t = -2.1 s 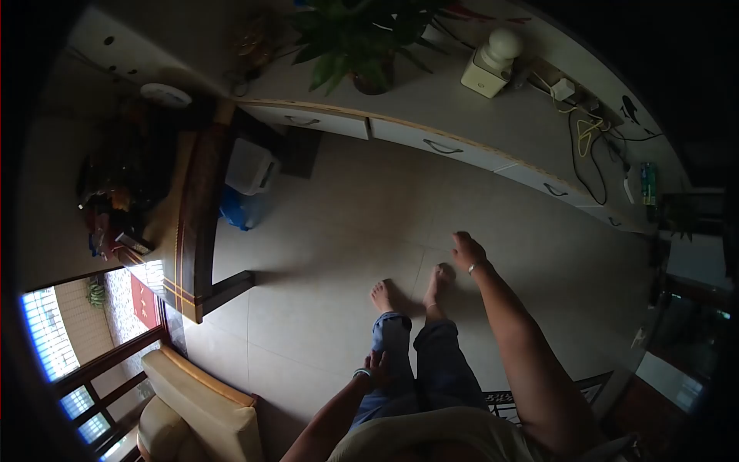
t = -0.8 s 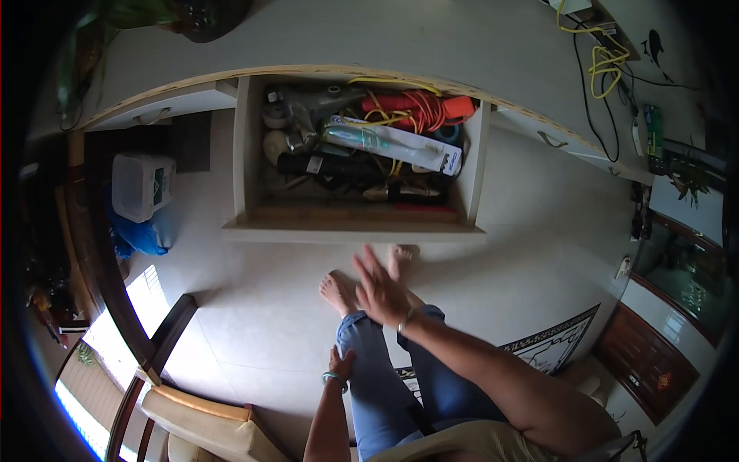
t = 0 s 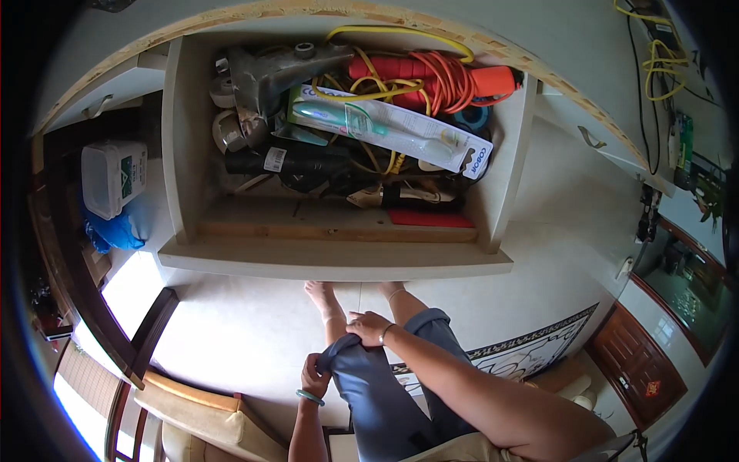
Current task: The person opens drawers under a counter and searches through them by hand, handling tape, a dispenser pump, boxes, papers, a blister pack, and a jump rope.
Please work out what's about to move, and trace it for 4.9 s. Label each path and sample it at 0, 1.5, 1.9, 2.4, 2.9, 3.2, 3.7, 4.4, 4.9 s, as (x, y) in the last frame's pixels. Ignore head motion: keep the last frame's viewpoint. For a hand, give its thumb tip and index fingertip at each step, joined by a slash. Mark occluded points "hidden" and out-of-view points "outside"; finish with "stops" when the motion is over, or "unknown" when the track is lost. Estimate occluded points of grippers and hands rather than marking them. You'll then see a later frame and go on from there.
left hand: (329, 368)/(325, 358) (343, 402)/(332, 379) (329, 395)/(325, 394) (346, 420)/(342, 409) (339, 415)/(337, 403) (353, 318)/(341, 303) (314, 291)/(309, 284) (308, 295)/(300, 286) (346, 389)/(353, 379)
right hand: (359, 338)/(355, 333) (362, 383)/(358, 355) (362, 380)/(363, 374) (376, 389)/(372, 376) (395, 382)/(394, 379) (417, 319)/(423, 303) (445, 371)/(456, 375) (459, 355)/(457, 345) (468, 369)/(469, 355)

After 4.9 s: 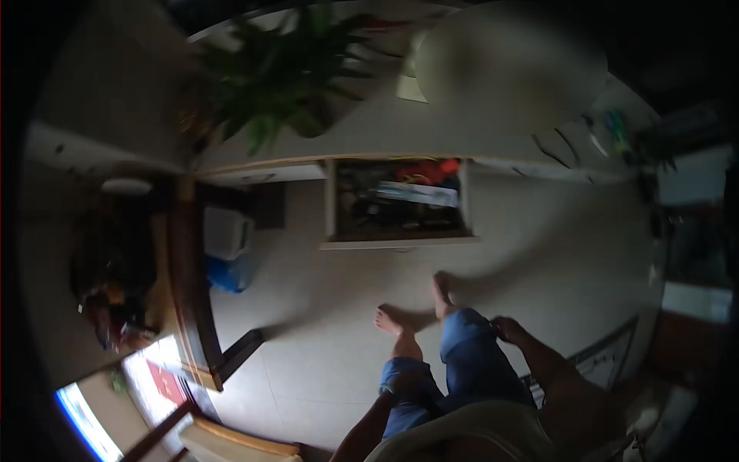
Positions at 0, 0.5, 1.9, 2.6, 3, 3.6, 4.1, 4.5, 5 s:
white drawer with metal handle: (398, 210) (398, 210) (421, 167) (427, 164) stops
white drawer with metal handle: (520, 171) (519, 169) (515, 203) (520, 196) (520, 207) (515, 213) stops
white plug with cord: hidden hidden (513, 185) (513, 185) (513, 185) (512, 202) stops
left hand: (409, 366)/(413, 357) (418, 277)/(407, 273) (438, 163)/(428, 160) (512, 215)/(518, 192) (515, 232)/(520, 213) (510, 208)/(500, 202) (505, 207)/(501, 205) (508, 198)/(507, 194) (511, 195)/(507, 194)
right hand: (491, 331)/(491, 325) (527, 185)/(527, 174) (523, 224)/(529, 214) (560, 204)/(560, 187) (560, 225)/(562, 204) stops

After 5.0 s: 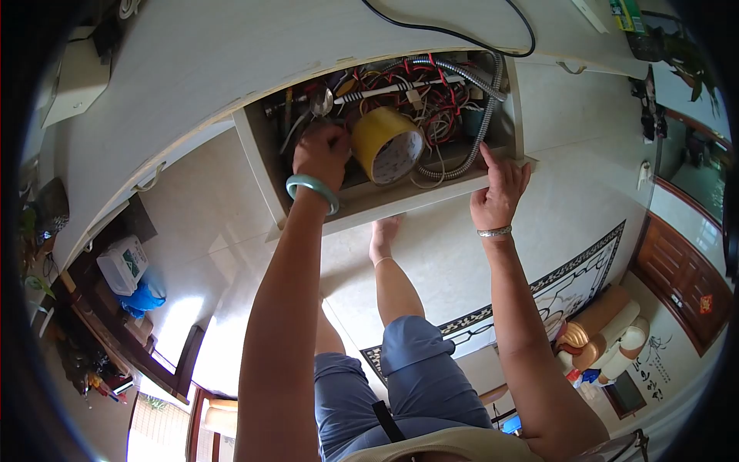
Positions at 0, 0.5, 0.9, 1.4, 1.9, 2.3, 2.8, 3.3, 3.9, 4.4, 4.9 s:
yellow tape roll: (387, 147) (387, 147) (387, 147) (355, 135) (353, 141) (319, 124) stops
tangle of wires and metal hose: (445, 110) (445, 110) (445, 110) (445, 110) (445, 110) (443, 100) (433, 91) (426, 87) (425, 85) (433, 86) (429, 83)
left hand: (347, 137)/(343, 133) (314, 145)/(314, 146) (329, 175)/(333, 149) (416, 153)/(428, 107) (350, 101)/(346, 85) (452, 162)/(458, 124) (412, 124)/(423, 90) (406, 123)/(410, 91) (401, 109)/(398, 84) (426, 125)/(416, 84) (416, 111)/(409, 90)
right hand: (488, 186)/(485, 143) (487, 186)/(483, 144) (487, 184)/(485, 141) (485, 182)/(487, 141) (485, 182)/(485, 145) (485, 181)/(483, 149) (486, 176)/(486, 155) (497, 144)/(491, 127) (466, 122)/(465, 118) (427, 146)/(433, 139) (472, 138)/(469, 117)

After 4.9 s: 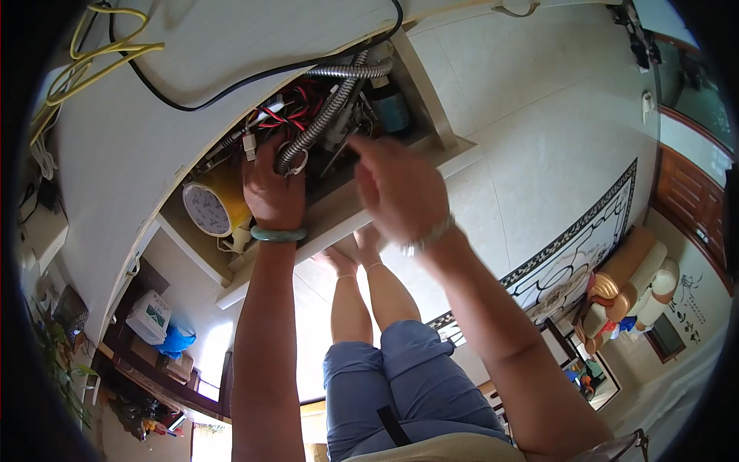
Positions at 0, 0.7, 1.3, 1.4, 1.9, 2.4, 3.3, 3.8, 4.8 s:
white drawer with metal handle: (321, 164) (321, 164) (321, 164) (321, 164) (321, 164) (321, 164) (321, 164) (321, 164) (288, 171)
tangle of wires and metal hose: (309, 110) (299, 116) (301, 115) (301, 115) (300, 116) (296, 116) (295, 118) (308, 119) (269, 134)
white dispenser pump: hidden (350, 134) (364, 178) (363, 181) (393, 189) (324, 145) (324, 145) hidden hidden
short white cable: hidden hidden (356, 126) (356, 126) (356, 126) (356, 126) (382, 134) (347, 156) hidden
left hand: (300, 152)/(283, 133) (298, 149)/(280, 137) (296, 153)/(281, 137) (297, 152)/(281, 137) (300, 151)/(281, 136) (298, 150)/(280, 136) (298, 150)/(280, 137) (332, 174)/(287, 131) (280, 252)/(281, 224)
right hand: (358, 171)/(350, 145) (357, 120)/(358, 128) (368, 160)/(371, 176) (367, 165)/(370, 180) (403, 166)/(401, 177) (354, 163)/(353, 155) (392, 135)/(390, 126) (383, 136)/(377, 113) (370, 134)/(428, 106)

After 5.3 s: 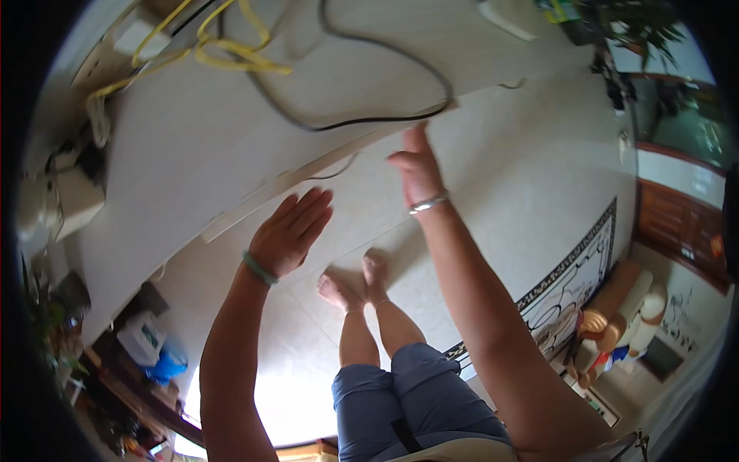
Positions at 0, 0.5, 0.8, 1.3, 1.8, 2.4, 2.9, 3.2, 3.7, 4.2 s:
white drawer with metal handle: (512, 83) (512, 83) (505, 85) (513, 136) (517, 139) (511, 136) stops
left hand: (305, 234)/(330, 209) (325, 272)/(326, 247) (433, 269)/(432, 248) (530, 205)/(532, 176) (526, 214)/(530, 186) (546, 168)/(552, 149) (548, 167)/(560, 130) (553, 153)/(554, 133) (542, 129)/(544, 123) (541, 147)/(544, 122)
right hand: (390, 161)/(413, 113) (501, 108)/(504, 92) (511, 109)/(508, 98) (529, 190)/(527, 180) (550, 196)/(550, 187) (565, 117)/(565, 111) (573, 117)/(569, 120) (570, 117)/(566, 124) (566, 124)/(566, 130) (545, 105)/(553, 79)

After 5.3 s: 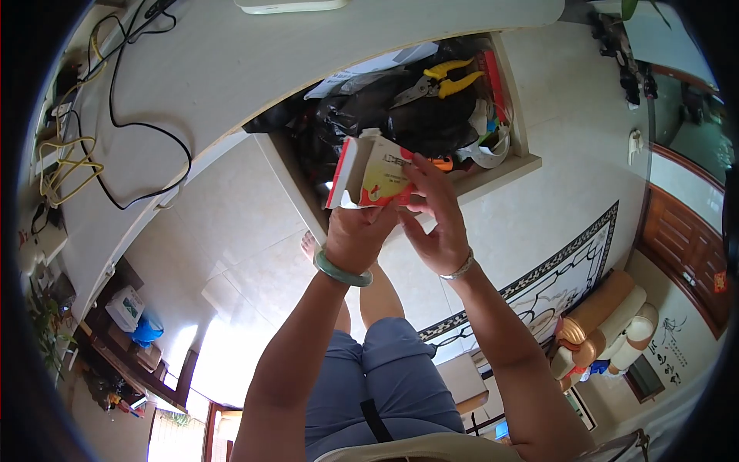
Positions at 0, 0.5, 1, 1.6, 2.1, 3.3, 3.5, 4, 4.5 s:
red, green and white medicine box: (373, 173) (393, 214) (388, 210) (401, 214) (393, 231) (398, 229) (394, 224) (399, 211) (388, 210)
silver blister pack: hidden hidden hidden hidden hidden hidden hidden (408, 236) (413, 220)
left hand: (400, 205)/(394, 172) (393, 219)/(396, 187) (385, 217)/(387, 185) (380, 234)/(391, 192) (388, 240)/(398, 208) (389, 230)/(398, 205) (392, 231)/(396, 205) (393, 230)/(398, 195) (400, 243)/(388, 205)
right hand: (402, 212)/(415, 161) (399, 210)/(410, 170) (391, 213)/(401, 172) (429, 221)/(426, 213) (404, 241)/(405, 236) (410, 237)/(416, 234) (401, 227)/(409, 228) (430, 224)/(436, 223) (445, 203)/(440, 195)

